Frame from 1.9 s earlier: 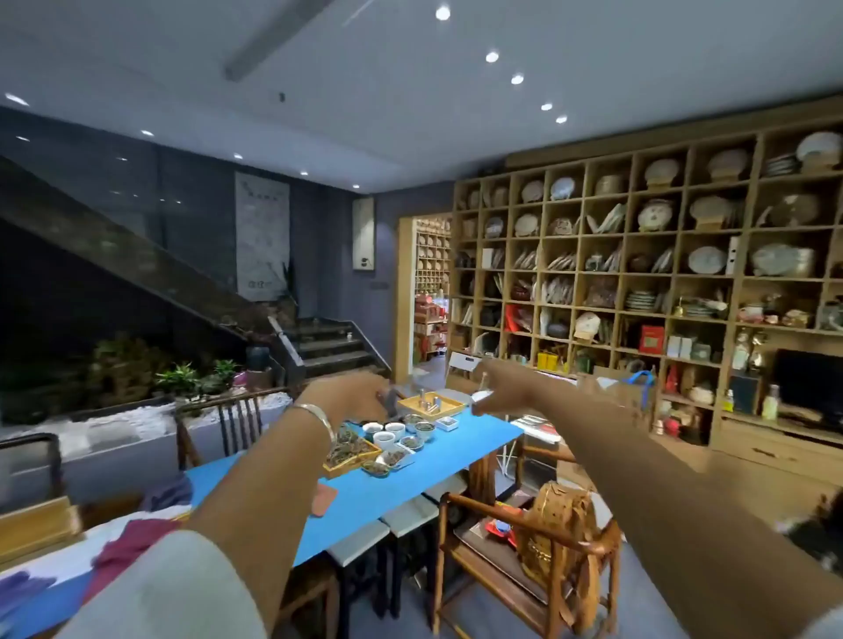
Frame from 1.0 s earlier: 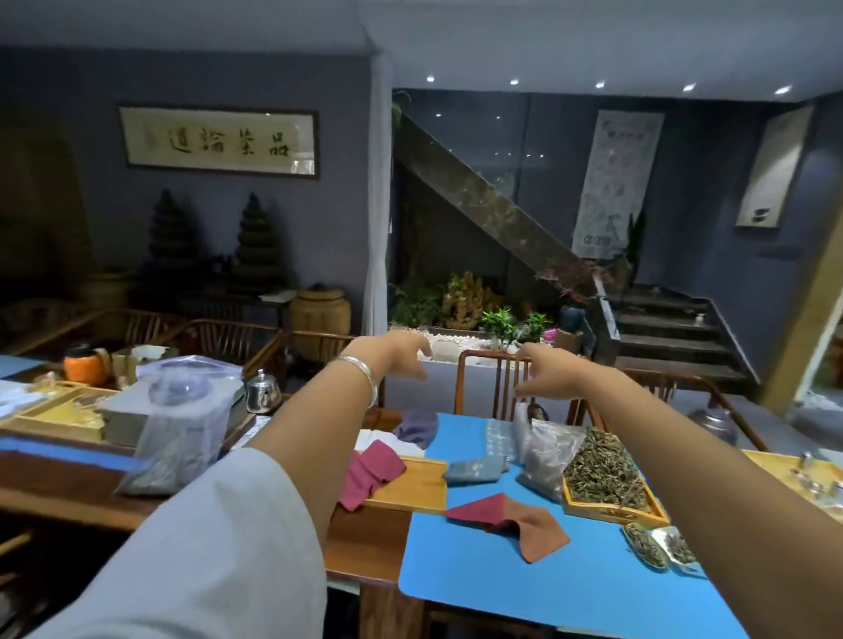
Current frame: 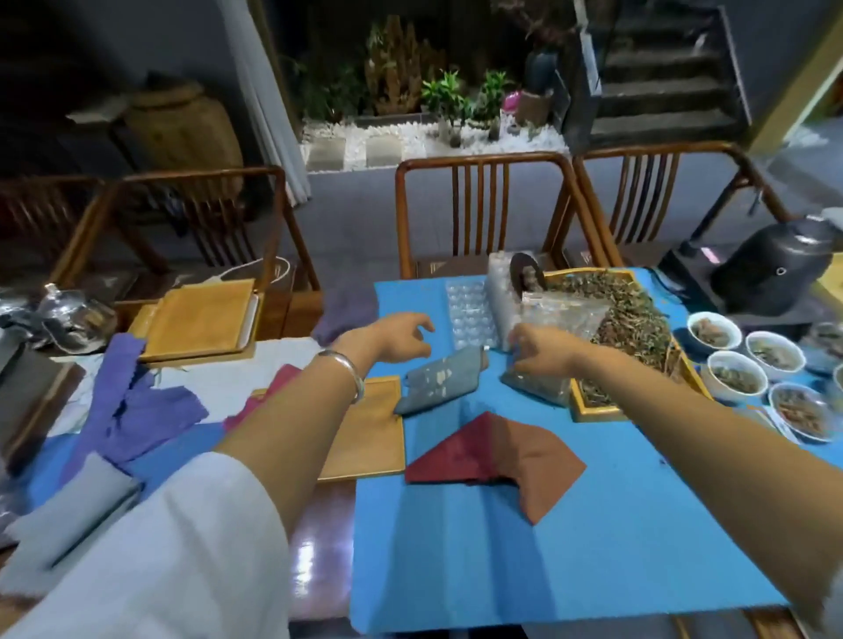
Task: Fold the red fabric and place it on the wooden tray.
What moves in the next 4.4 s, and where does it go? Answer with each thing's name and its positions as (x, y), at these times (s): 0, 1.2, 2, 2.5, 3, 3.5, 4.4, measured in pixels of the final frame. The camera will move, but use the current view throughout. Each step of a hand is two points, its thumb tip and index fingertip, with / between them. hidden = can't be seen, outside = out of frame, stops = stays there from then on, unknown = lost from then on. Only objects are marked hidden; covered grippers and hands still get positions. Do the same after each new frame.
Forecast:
red cloth with brown backing: (498, 457) (500, 460) (510, 508) (503, 512) (495, 512) (515, 510) (528, 528)
left hand: (428, 351)/(429, 331) (473, 441)/(465, 434) (462, 481)/(463, 425) (423, 463)/(431, 447) (424, 461)/(428, 445) (456, 479)/(453, 478) (516, 592)/(524, 579)
right hand: (509, 367)/(511, 338) (534, 452)/(553, 458) (555, 500)/(572, 513) (487, 485)/(475, 459) (487, 478)/(486, 472) (523, 462)/(519, 458) (590, 533)/(573, 526)

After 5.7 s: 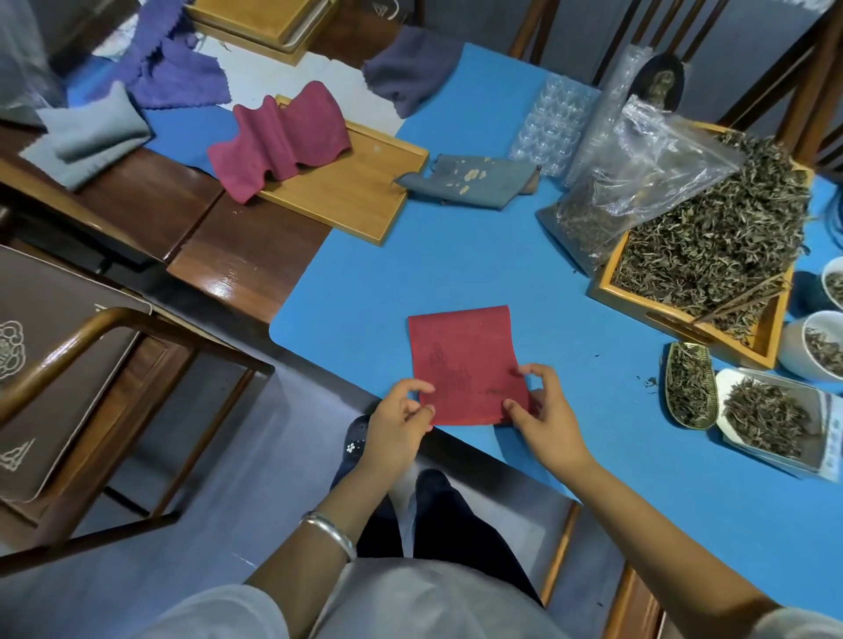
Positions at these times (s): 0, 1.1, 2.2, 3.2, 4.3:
red cloth with brown backing: (466, 365) (449, 355) (449, 356) (355, 178) (378, 158)
left hand: (429, 408)/(436, 392) (409, 344)/(402, 356) (409, 344)/(411, 332) (327, 168)/(322, 147) (349, 139)/(344, 128)
right hand: (508, 403)/(514, 378) (483, 337)/(508, 355) (480, 340)/(493, 328) (393, 174)/(389, 172) (410, 160)/(430, 152)

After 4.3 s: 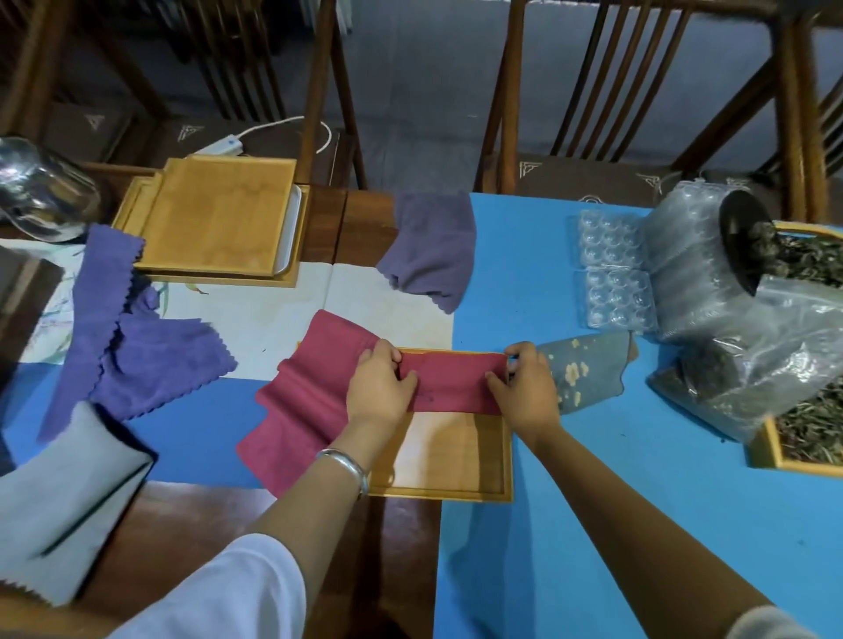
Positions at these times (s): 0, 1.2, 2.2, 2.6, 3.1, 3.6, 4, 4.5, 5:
red cloth with brown backing: (310, 399) (320, 408) (664, 456) (775, 523) (692, 596) (673, 586) (671, 598) outside outside
left hand: (411, 373)/(399, 360) (280, 413)/(284, 416) (620, 421)/(650, 420) (711, 503)/(732, 527) outside (629, 524)/(609, 504) (656, 515)/(638, 504) (709, 591)/(700, 572) outside
right hand: (490, 372)/(508, 354) (323, 439)/(361, 411) (778, 465)/(814, 439) outside outside (734, 526)/(739, 508) (691, 522)/(703, 531) (777, 623)/(766, 609) outside/(730, 633)

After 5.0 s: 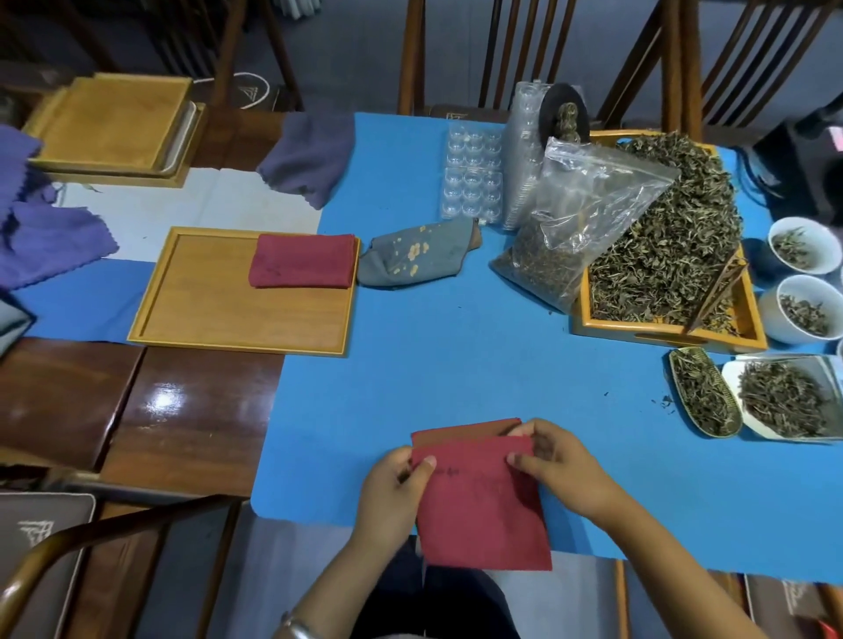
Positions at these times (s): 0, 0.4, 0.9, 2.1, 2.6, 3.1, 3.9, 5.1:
red cloth with brown backing: (479, 498) (478, 494) (480, 495) (471, 424) (473, 432) (469, 411) (461, 392) (456, 399)
left hand: (430, 459)/(440, 469) (424, 439)/(415, 457) (430, 442)/(422, 440) (428, 512)/(431, 480) (421, 481)/(423, 483) (422, 397)/(424, 399) (419, 365)/(407, 376) (424, 399)/(432, 383)
right hand: (510, 458)/(509, 448) (504, 427)/(508, 426) (502, 430)/(506, 429) (529, 511)/(528, 473) (533, 486)/(530, 480) (524, 401)/(522, 401) (507, 367)/(514, 360) (493, 403)/(501, 434)

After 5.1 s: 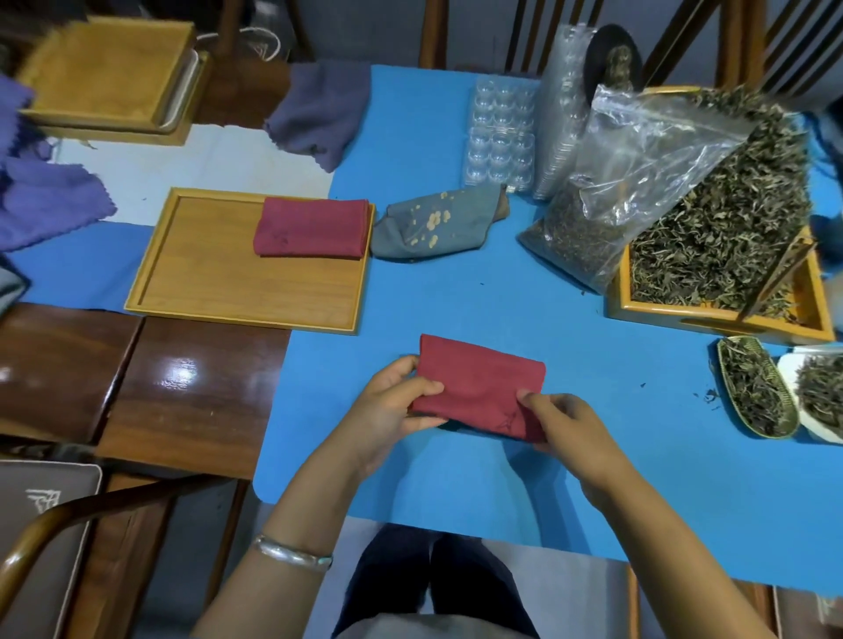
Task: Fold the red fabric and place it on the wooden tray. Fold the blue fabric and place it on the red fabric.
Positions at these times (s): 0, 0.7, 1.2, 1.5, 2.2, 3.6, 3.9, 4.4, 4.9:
red cloth with brown backing: (479, 386) (296, 221) (296, 214) (295, 216) (318, 213) stops
gray-blue floral cloth: (439, 221) (439, 221) (439, 221) (439, 221) (435, 223) (484, 302) (538, 387) (595, 448) (577, 450)
left hand: (442, 384)/(451, 366) (260, 216)/(256, 221) (262, 222)/(256, 225) (264, 225)/(255, 226) (340, 158)/(343, 130) (455, 252)/(485, 207) (540, 334)/(588, 322) (527, 402)/(516, 407) (563, 419)/(583, 369)
right hand: (518, 391)/(525, 424) (355, 227)/(354, 230) (349, 218)/(358, 218) (348, 222)/(366, 216) (464, 214)/(477, 220) (485, 256)/(518, 275) (546, 352)/(582, 362) (644, 436)/(656, 448) (607, 430)/(599, 434)

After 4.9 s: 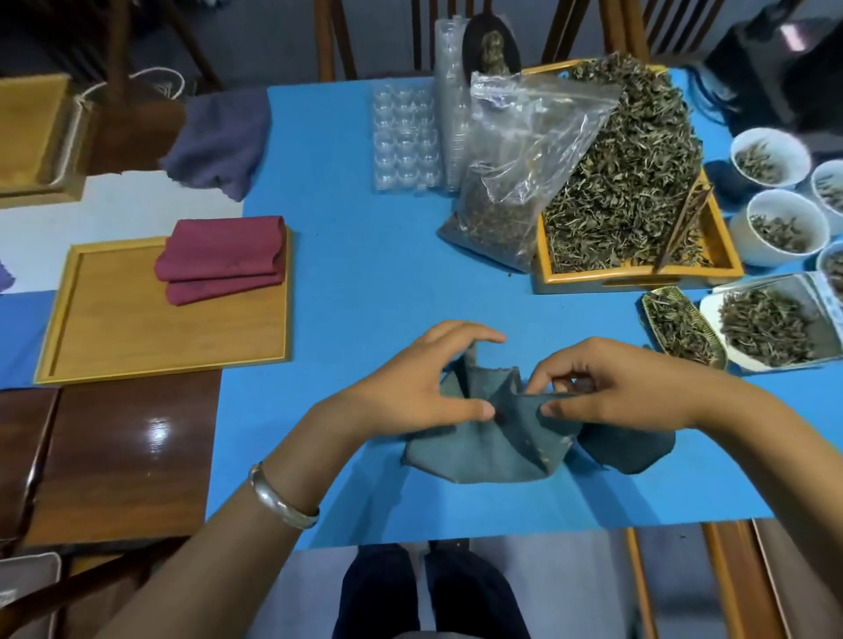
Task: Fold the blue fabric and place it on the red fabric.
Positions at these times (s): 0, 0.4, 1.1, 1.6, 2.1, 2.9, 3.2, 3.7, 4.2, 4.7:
gray-blue floral cloth: (516, 432) (528, 430) (426, 301) (425, 413) (432, 415) (483, 418) (483, 415) (487, 413) (489, 416) (495, 425)
left hand: (493, 405)/(505, 351) (466, 412)/(461, 414) (301, 281)/(307, 278) (301, 434)/(313, 433) (319, 394)/(298, 380) (529, 428)/(503, 433) (546, 444)/(543, 430) (559, 472)/(527, 459) (546, 470)/(528, 482) (558, 496)/(541, 507)
right hand: (533, 408)/(526, 413) (559, 416)/(570, 421) (593, 305)/(585, 294) (525, 509)/(539, 490) (541, 391)/(563, 385) (565, 402)/(570, 396) (548, 392)/(559, 418) (554, 396)/(560, 409) (564, 385)/(566, 403) (555, 387)/(568, 399)

